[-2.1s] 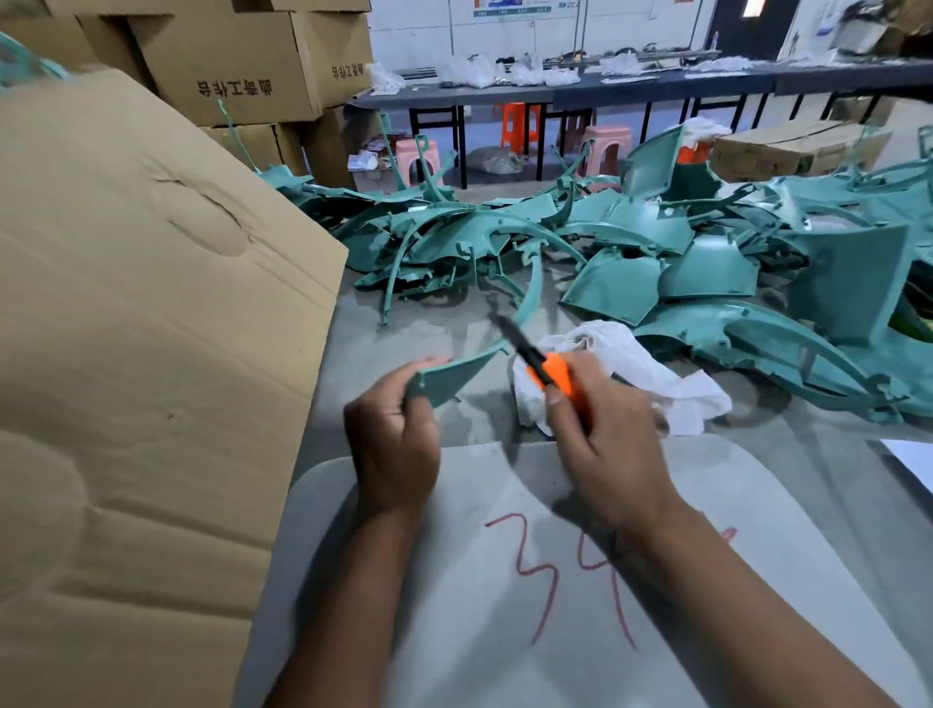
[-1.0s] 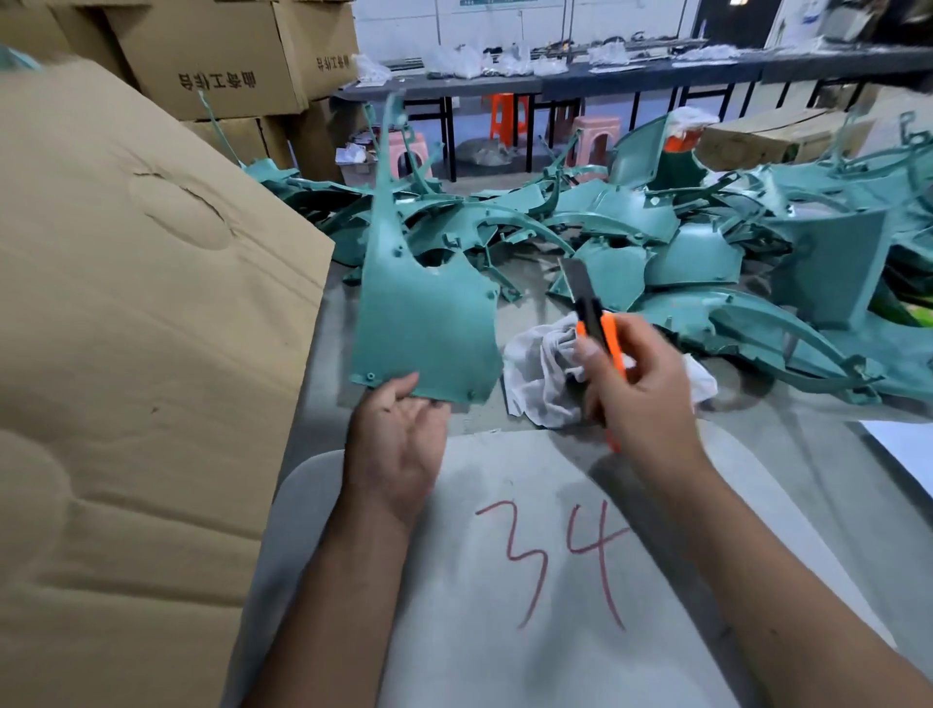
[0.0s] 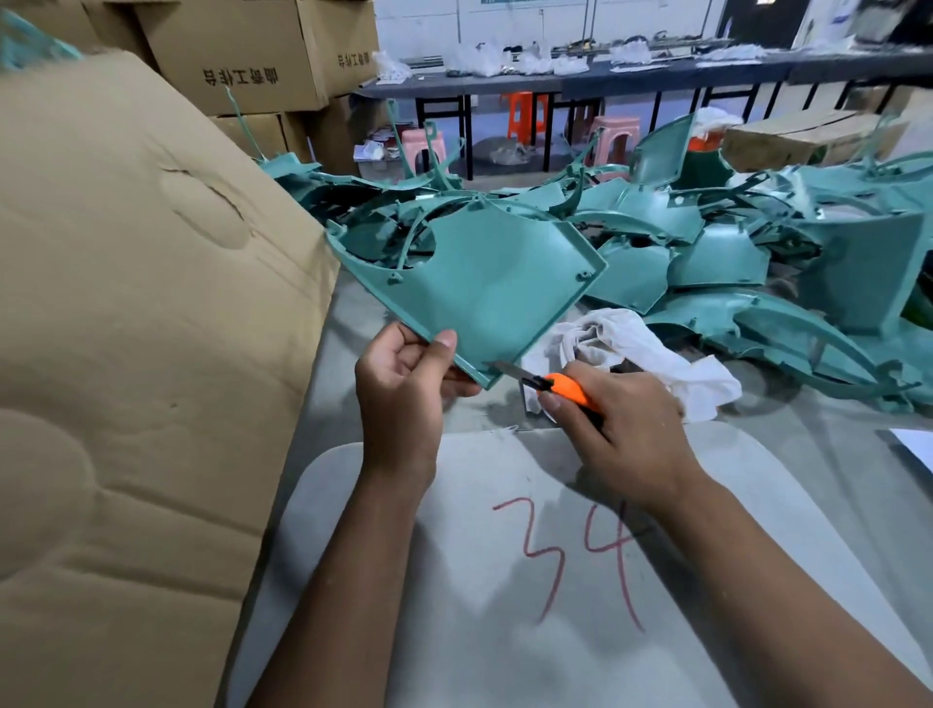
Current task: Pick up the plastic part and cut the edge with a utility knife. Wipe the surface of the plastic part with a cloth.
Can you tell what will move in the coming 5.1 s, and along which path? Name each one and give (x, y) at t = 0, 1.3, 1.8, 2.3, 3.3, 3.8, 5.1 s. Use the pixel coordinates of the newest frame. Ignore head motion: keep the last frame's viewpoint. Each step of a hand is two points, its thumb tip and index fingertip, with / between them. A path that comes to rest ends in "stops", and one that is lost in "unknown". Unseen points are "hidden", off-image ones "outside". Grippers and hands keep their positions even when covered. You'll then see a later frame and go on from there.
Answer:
teal plastic panel with curved arm: (481, 285) (512, 319) (491, 374) (447, 383) (409, 354) (438, 359) (512, 331)
orange utility knife: (569, 390) (674, 337) (606, 368) (573, 390) (592, 410) (609, 489) (609, 489)
white cloth: (627, 358) (627, 358) (627, 358) (627, 358) (627, 358) (594, 366) (667, 343)
left hand: (444, 336)/(449, 325) (456, 354)/(467, 351) (422, 360)/(436, 381) (380, 353)/(394, 367) (333, 355)/(337, 360) (398, 345)/(397, 359) (506, 387)/(512, 360)
right hand: (546, 390)/(576, 413) (657, 329)/(675, 377) (584, 369)/(611, 397) (555, 390)/(576, 395) (563, 408)/(586, 441) (596, 396)/(604, 361) (680, 309)/(667, 321)

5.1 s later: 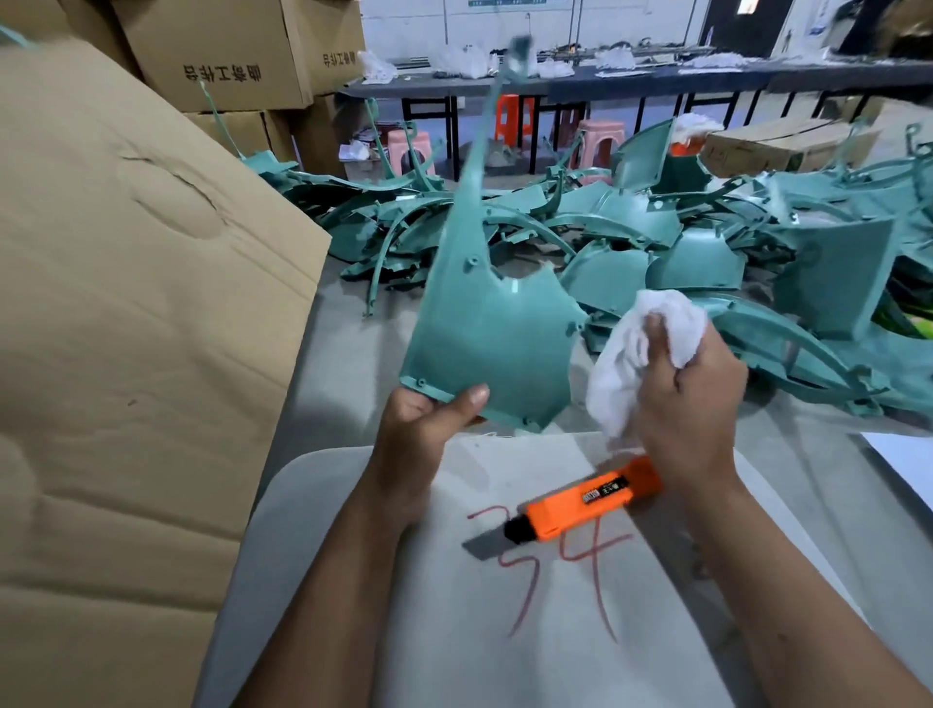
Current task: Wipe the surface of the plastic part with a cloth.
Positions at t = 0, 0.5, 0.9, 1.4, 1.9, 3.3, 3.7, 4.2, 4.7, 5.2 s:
teal plastic panel with curved arm: (488, 336) (485, 355) (476, 365) (505, 383) (523, 389) (483, 357) (498, 349) (555, 370) (482, 389) (509, 372)
white cloth: (639, 350) (568, 380) (604, 353) (604, 374) (638, 357) (551, 383) (549, 379) (676, 345) (652, 297) (582, 313)
left hand: (481, 393)/(488, 366) (471, 371)/(469, 353) (446, 354)/(456, 355) (470, 362)/(478, 364) (494, 370)/(488, 369) (483, 378)/(511, 361) (503, 371)/(516, 348) (531, 384)/(549, 349) (434, 349)/(424, 403) (473, 351)/(468, 388)
right hand: (656, 314)/(643, 326) (539, 383)/(542, 351) (635, 313)/(589, 333) (572, 333)/(561, 352) (588, 333)/(569, 330) (547, 369)/(537, 338) (559, 340)/(541, 331) (666, 321)/(674, 322) (647, 322)/(629, 289) (594, 335)/(566, 309)

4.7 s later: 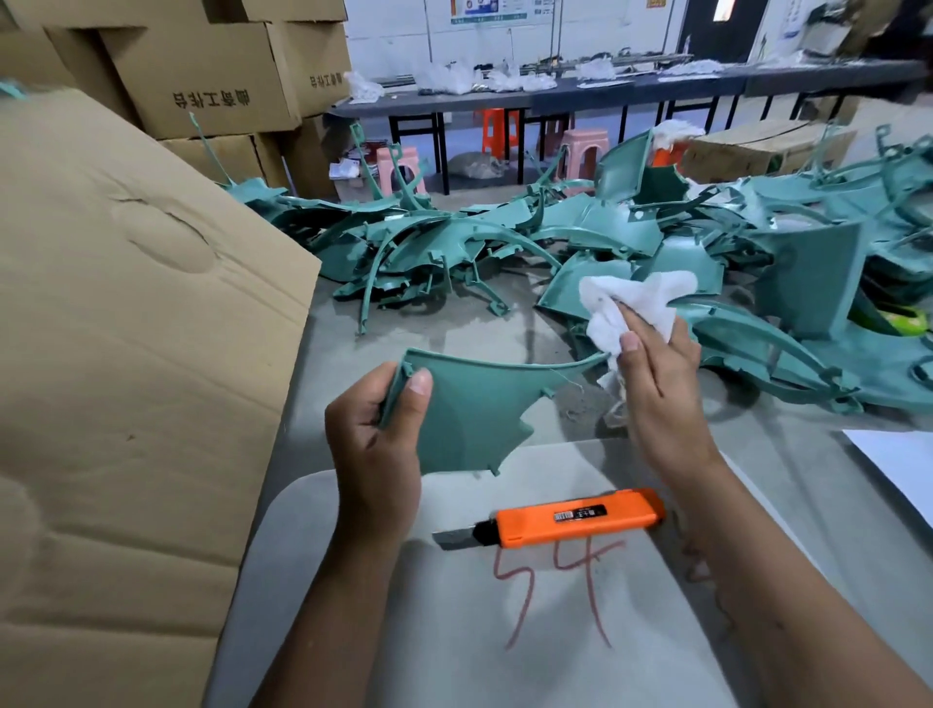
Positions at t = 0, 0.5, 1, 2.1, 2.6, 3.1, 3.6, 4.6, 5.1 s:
teal plastic panel with curved arm: (469, 406) (496, 388) (532, 337) (494, 324) (505, 373) (506, 401) (526, 405) (544, 411) (521, 379)
white cloth: (630, 309) (562, 329) (453, 379) (547, 419) (585, 408) (588, 332) (607, 326) (610, 349) (633, 365)
left hand: (422, 369)/(413, 422) (458, 369)/(455, 406) (453, 402)/(460, 424) (476, 381)/(444, 349) (474, 406)/(462, 366) (465, 414)/(468, 366) (481, 414)/(492, 367) (496, 420)/(522, 388) (477, 401)/(472, 364)
right hand: (628, 332)/(609, 300) (576, 348)/(548, 324) (470, 423)/(439, 372) (554, 363)/(542, 363) (591, 349)/(580, 378) (577, 348)/(566, 331) (601, 341)/(581, 325) (605, 331)/(594, 335) (645, 332)/(624, 337)

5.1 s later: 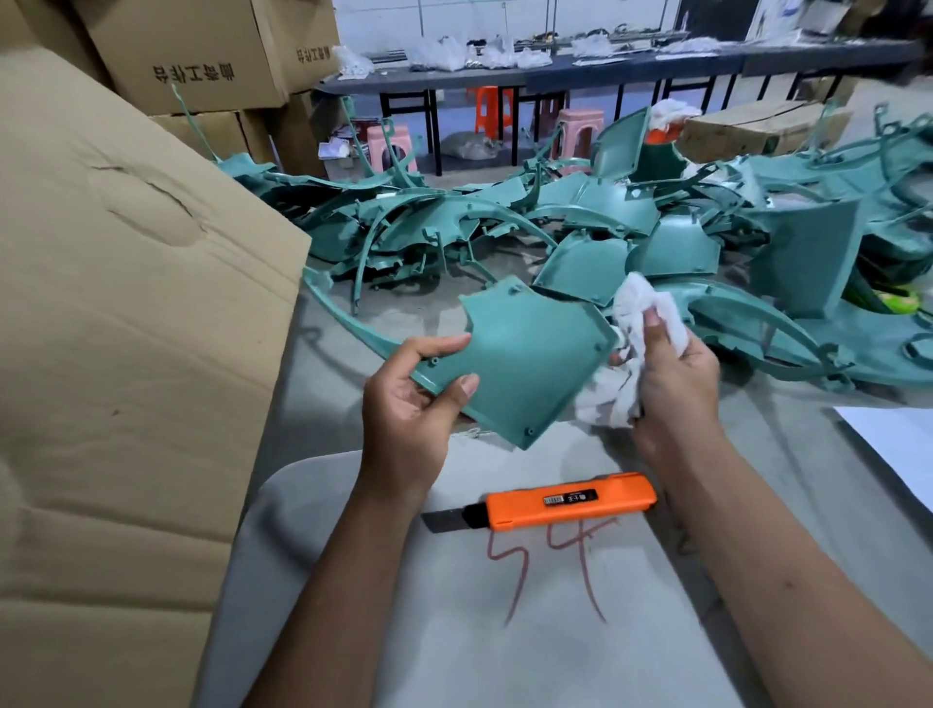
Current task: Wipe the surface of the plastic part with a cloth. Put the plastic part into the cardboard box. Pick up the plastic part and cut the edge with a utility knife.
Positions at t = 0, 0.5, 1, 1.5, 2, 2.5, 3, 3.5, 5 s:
teal plastic panel with curved arm: (518, 358) (493, 316) (526, 252) (547, 26) outside outside outside hidden hidden
white cloth: (630, 343) (569, 393) (598, 363) (638, 358) stops
teal plastic panel with curved arm: hidden hidden hidden hidden hidden hidden hidden (587, 261) (447, 318)
left hand: (473, 379)/(468, 341) (467, 361)/(446, 329) (515, 291)/(492, 267) outside unknown
right hand: (643, 309)/(621, 316) (558, 330)/(571, 380) (601, 332)/(604, 371) (593, 156)/(575, 180) outside outside (419, 266)/(420, 267) (593, 297)/(590, 302) (607, 283)/(613, 266)

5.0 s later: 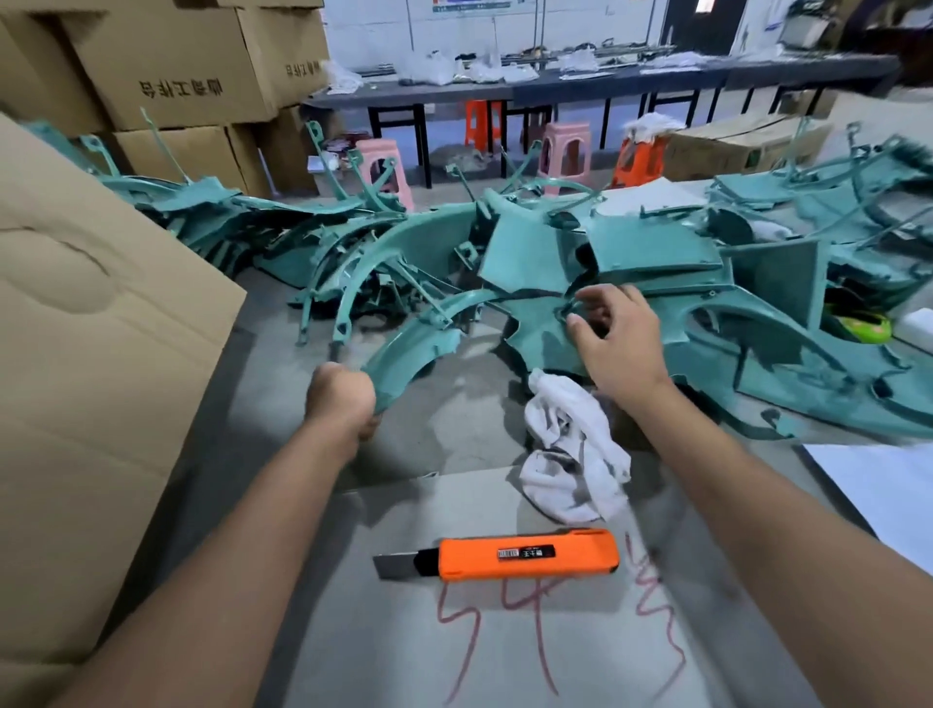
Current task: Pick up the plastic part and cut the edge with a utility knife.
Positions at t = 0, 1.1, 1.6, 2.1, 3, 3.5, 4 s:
orange utility knife: (510, 555) (510, 555) (573, 360) (480, 410) (495, 394) (502, 394) (514, 386)
teal plastic panel with curved arm: (411, 350) (411, 349) (402, 369) (407, 366) (459, 389) (454, 396) (452, 385)
left hand: (347, 387)/(363, 383) (372, 402)/(398, 392) (356, 403)/(375, 391) (365, 413)/(358, 359) (433, 429)/(454, 414) (432, 422)/(453, 424) (433, 429)/(445, 425)
right hand: (572, 316)/(579, 297) (432, 573)/(445, 513) (565, 359)/(589, 367) (480, 404)/(480, 410) (493, 386)/(503, 410) (492, 387)/(502, 397) (507, 379)/(514, 394)

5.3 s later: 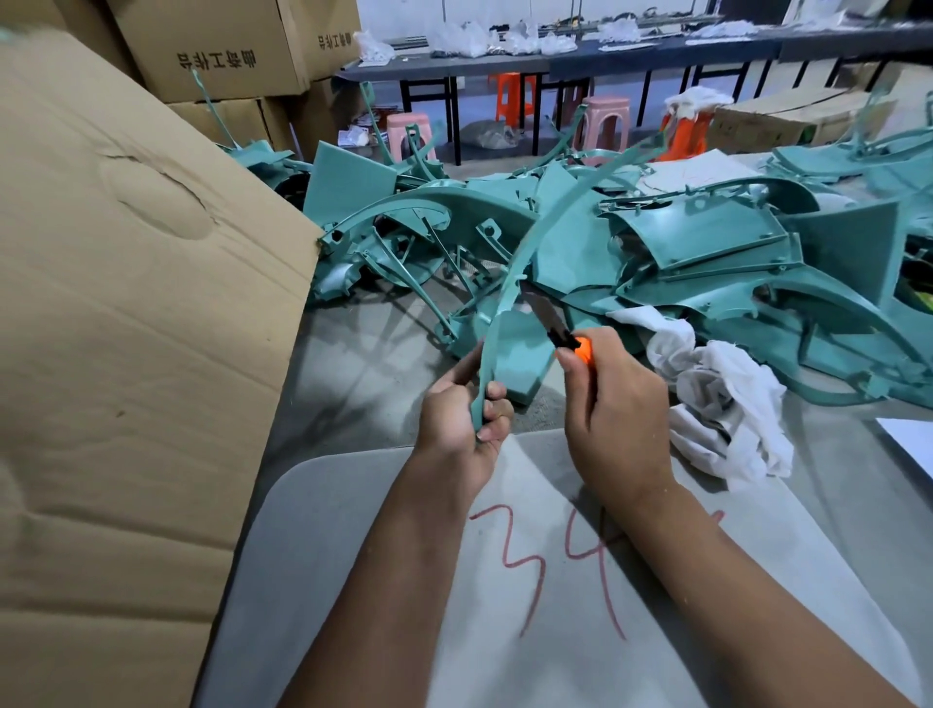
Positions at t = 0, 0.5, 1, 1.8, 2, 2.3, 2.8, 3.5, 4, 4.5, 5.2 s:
orange utility knife: (579, 347) (551, 353) (553, 351) (531, 392) (547, 374) (568, 367) (641, 330) (596, 344) (586, 360) (606, 342) (546, 384)
teal plastic panel with curved arm: (503, 318) (485, 312) (488, 313) (483, 325) (487, 316) (483, 318) (492, 316) (528, 344) (514, 347) (545, 326) (488, 317)
left hand: (481, 388)/(498, 353) (476, 386)/(476, 337) (479, 394)/(476, 342) (447, 392)/(446, 346) (457, 391)/(461, 348) (457, 401)/(457, 351) (457, 404)/(463, 346) (484, 400)/(507, 371) (486, 400)/(507, 391) (506, 379)/(528, 334) (488, 340)/(481, 351)
right hand: (574, 342)/(572, 356) (548, 348)/(551, 361) (549, 348)/(553, 359) (514, 392)/(531, 408) (532, 373)/(548, 393) (556, 360)/(561, 372) (632, 322)/(635, 348) (584, 337)/(584, 352) (571, 348)/(579, 376) (601, 334)/(600, 375) (532, 370)/(537, 400)

